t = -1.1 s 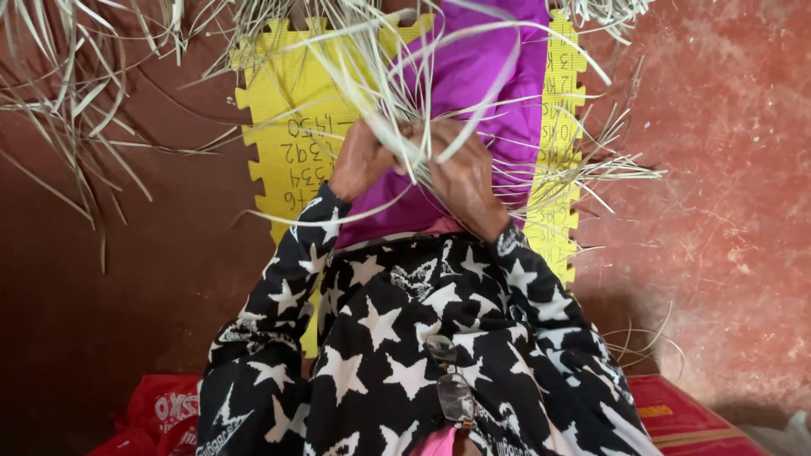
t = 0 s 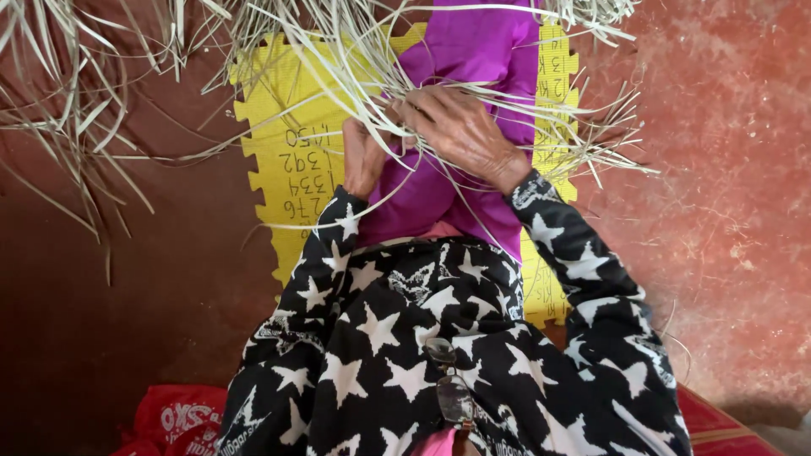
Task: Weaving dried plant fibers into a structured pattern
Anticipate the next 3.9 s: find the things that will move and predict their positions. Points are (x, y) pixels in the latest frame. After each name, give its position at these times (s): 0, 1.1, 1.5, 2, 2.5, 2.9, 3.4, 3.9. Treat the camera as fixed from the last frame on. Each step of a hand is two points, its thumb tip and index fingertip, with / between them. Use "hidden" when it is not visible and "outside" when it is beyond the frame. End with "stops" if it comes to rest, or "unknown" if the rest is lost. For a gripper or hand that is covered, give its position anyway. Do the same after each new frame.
left hand: (401, 107)/(398, 127) (400, 111)/(406, 115) (414, 108)/(412, 100) (408, 103)/(412, 109) (413, 112)/(404, 100) (402, 106)/(407, 115) (415, 101)/(418, 109) (412, 108)/(415, 117)
right hand: (420, 111)/(401, 99) (436, 104)/(406, 96) (415, 88)/(406, 89) (412, 106)/(411, 99) (411, 96)/(408, 97) (416, 119)/(413, 119) (432, 106)/(413, 106) (414, 101)/(410, 95)

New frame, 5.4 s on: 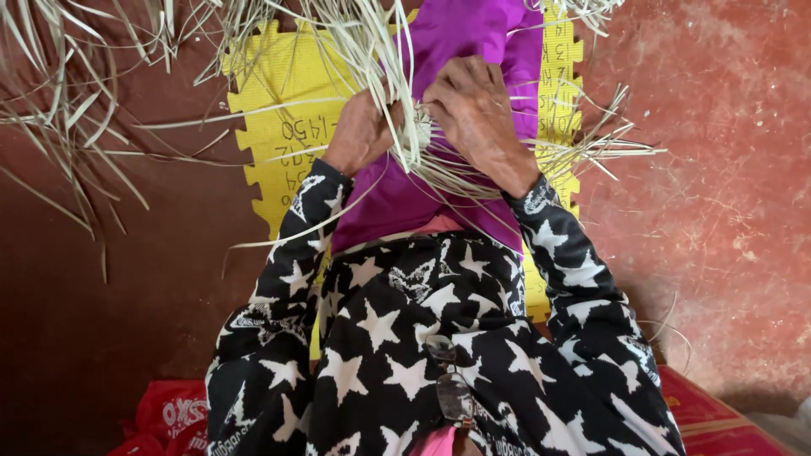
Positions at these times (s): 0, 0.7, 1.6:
right hand: (423, 106)/(433, 105) (412, 165)/(419, 127) (383, 163)/(419, 102)

